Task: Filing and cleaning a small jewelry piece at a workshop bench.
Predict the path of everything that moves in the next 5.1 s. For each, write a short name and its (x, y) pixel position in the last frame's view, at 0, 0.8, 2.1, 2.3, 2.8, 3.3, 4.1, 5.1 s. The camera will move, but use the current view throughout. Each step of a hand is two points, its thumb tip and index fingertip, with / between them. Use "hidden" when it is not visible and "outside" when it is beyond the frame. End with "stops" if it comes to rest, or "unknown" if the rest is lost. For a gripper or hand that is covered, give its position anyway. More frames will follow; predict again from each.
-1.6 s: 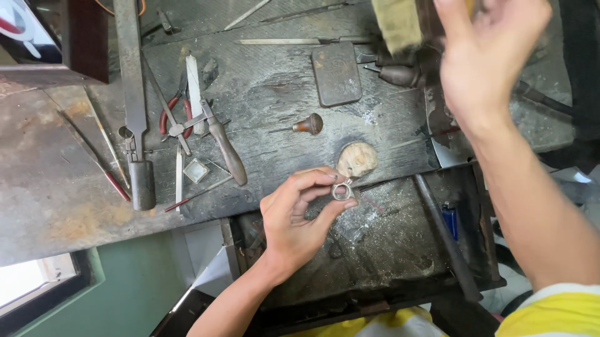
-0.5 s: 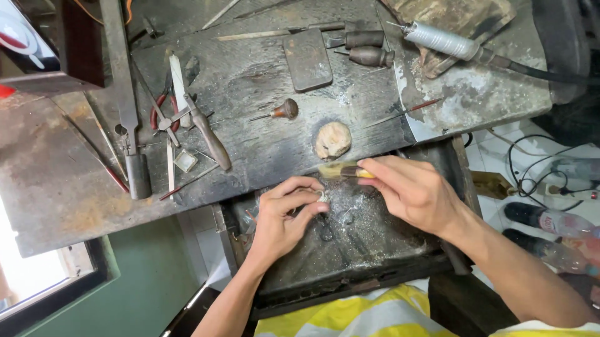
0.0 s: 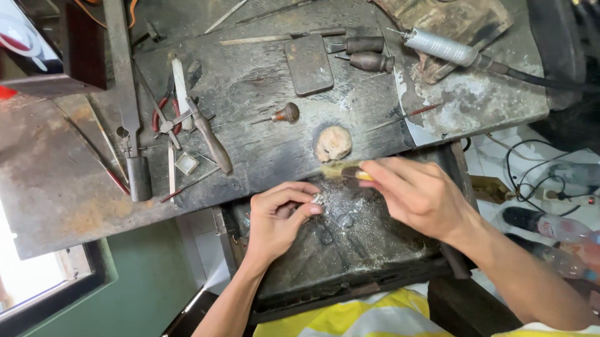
silver ring: (318, 199) (308, 193) (298, 180) (303, 172) (300, 159) (300, 159) hidden (348, 138)
yellow-handled brush: (352, 172) (367, 173) (340, 243) stops
slim metal file with dark handle: (284, 36) (284, 36) (284, 36) (284, 36) (284, 36) (284, 36) (284, 36) (288, 23)
left hand: (322, 206)/(315, 202) (308, 196)/(310, 185) (308, 190)/(298, 171) (312, 177)/(305, 162) (329, 209)/(310, 219) (331, 216)/(352, 194) (334, 159)/(325, 138) (348, 144)/(345, 134)
right hand: (367, 182)/(357, 170) (366, 185)/(368, 172) (348, 241)/(340, 225) (357, 232)/(347, 214) (379, 188)/(386, 192) (302, 221)/(323, 210) (295, 26)/(294, 22) (339, 18)/(308, 10)

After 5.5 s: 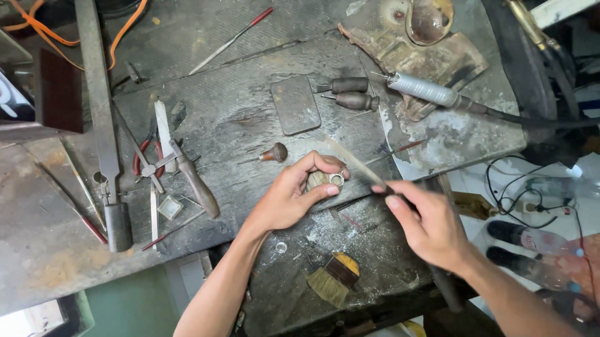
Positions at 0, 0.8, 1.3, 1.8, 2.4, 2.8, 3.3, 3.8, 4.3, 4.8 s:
slim metal file with dark handle: (371, 177) (372, 200) (367, 198) (365, 196) (344, 179) (352, 186) (344, 176) (336, 173) (333, 171) (337, 176)
right hand: (388, 200)/(376, 187) (397, 215)/(386, 206) (392, 212)/(377, 206) (388, 209)/(373, 203) (374, 197)/(357, 190) (378, 200)/(362, 193) (372, 196)/(356, 188) (366, 192)/(350, 186) (360, 187)/(343, 181) (368, 196)/(352, 190)

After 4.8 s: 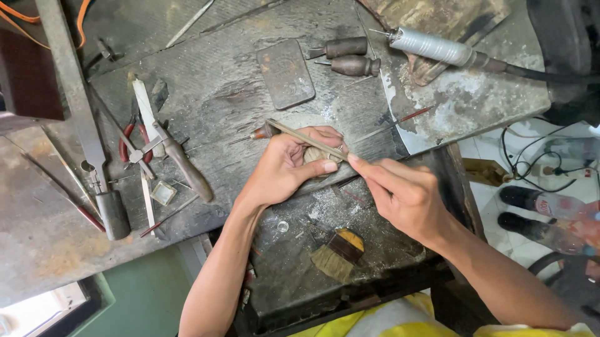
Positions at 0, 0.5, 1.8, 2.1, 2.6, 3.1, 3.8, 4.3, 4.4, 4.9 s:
slim metal file with dark handle: (333, 152) (347, 163) (364, 175) (341, 156) (356, 167) (357, 168) (343, 157) (356, 166) (350, 160) (333, 146)
right hand: (368, 171)/(351, 166) (379, 178)/(360, 171) (388, 186)/(372, 181) (375, 176)/(358, 170) (381, 181)/(366, 173) (381, 182)/(365, 173) (374, 174)/(358, 166) (381, 182)/(367, 174) (376, 176)/(362, 170) (368, 165)/(352, 158)

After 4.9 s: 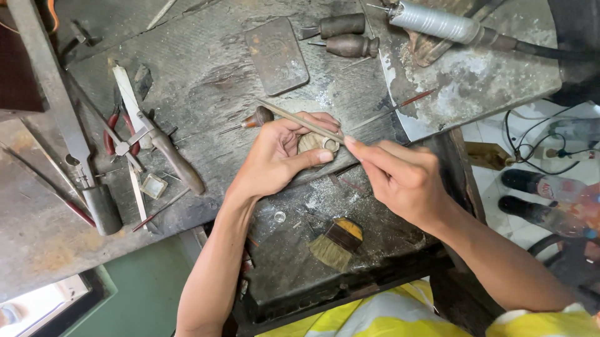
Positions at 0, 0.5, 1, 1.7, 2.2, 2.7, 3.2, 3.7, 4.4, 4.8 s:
slim metal file with dark handle: (327, 133) (325, 132) (337, 143) (331, 139) (337, 144) (355, 159) (357, 156) (331, 134) (349, 146) (345, 145)
right hand: (365, 153)/(348, 146) (363, 151)/(343, 147) (370, 162)/(353, 156) (368, 160)/(352, 159) (372, 164)/(356, 162) (381, 174)/(367, 172) (382, 171)/(370, 173) (369, 156)/(354, 158) (376, 164)/(365, 167) (374, 162)/(361, 164)

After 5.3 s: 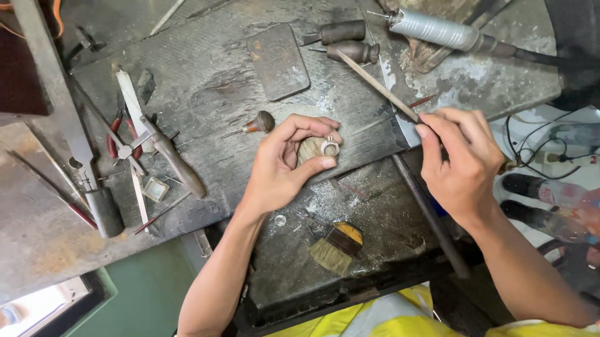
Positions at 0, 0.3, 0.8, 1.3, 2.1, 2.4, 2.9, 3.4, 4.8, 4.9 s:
silver ring: (330, 149) (326, 175) (327, 208) (327, 228) (328, 234) (328, 233) (328, 236) (329, 222) (310, 210) (309, 211)
yellow-handled brush: (338, 245) (338, 245) (338, 245) (338, 245) (338, 245) (338, 245) (338, 245) (338, 245) (378, 218) (338, 223)
slim metal file with dark handle: (397, 102) (409, 83) (413, 96) stops
left hand: (336, 162)/(326, 135) (336, 194)/(312, 154) (339, 228)/(312, 187) (324, 238)/(316, 218) (326, 237)/(315, 222) (323, 233)/(315, 221) (323, 234)/(314, 223) (328, 226)/(314, 206) (303, 212)/(296, 192) (303, 212)/(299, 189)
right hand: (422, 121)/(422, 116) (427, 106)/(429, 99) (400, 156)/(407, 148) (332, 238)/(341, 216) (335, 237)/(343, 218) (338, 234)/(342, 218) (339, 233)/(342, 222) (333, 235)/(338, 224) (383, 229)/(408, 216) (370, 224)/(381, 219)

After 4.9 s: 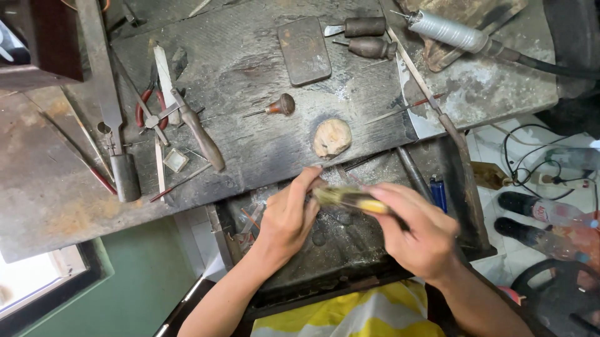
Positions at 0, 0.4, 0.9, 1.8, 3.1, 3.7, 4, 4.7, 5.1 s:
silver ring: (323, 190) (317, 195) (316, 189) (329, 179) (328, 176) (329, 176) (328, 176) (316, 177) (327, 187)
yellow-handled brush: (352, 199) (362, 187) (378, 183) (375, 185) (384, 179) (409, 174) (400, 181) (348, 214) (335, 224)
left hand: (317, 191)/(316, 168) (315, 192)/(309, 172) (322, 191)/(315, 179) (329, 186)/(328, 171) (325, 182)/(321, 155) (325, 182)/(321, 153) (323, 182)/(316, 154) (332, 184)/(306, 159) (334, 194)/(327, 176)
right hand: (381, 203)/(393, 195) (371, 194)/(375, 184) (380, 187)/(386, 174) (379, 196)/(406, 170) (386, 192)/(417, 163) (409, 190)/(449, 169) (388, 191)/(418, 168) (376, 218)/(386, 195) (368, 202)/(367, 162)

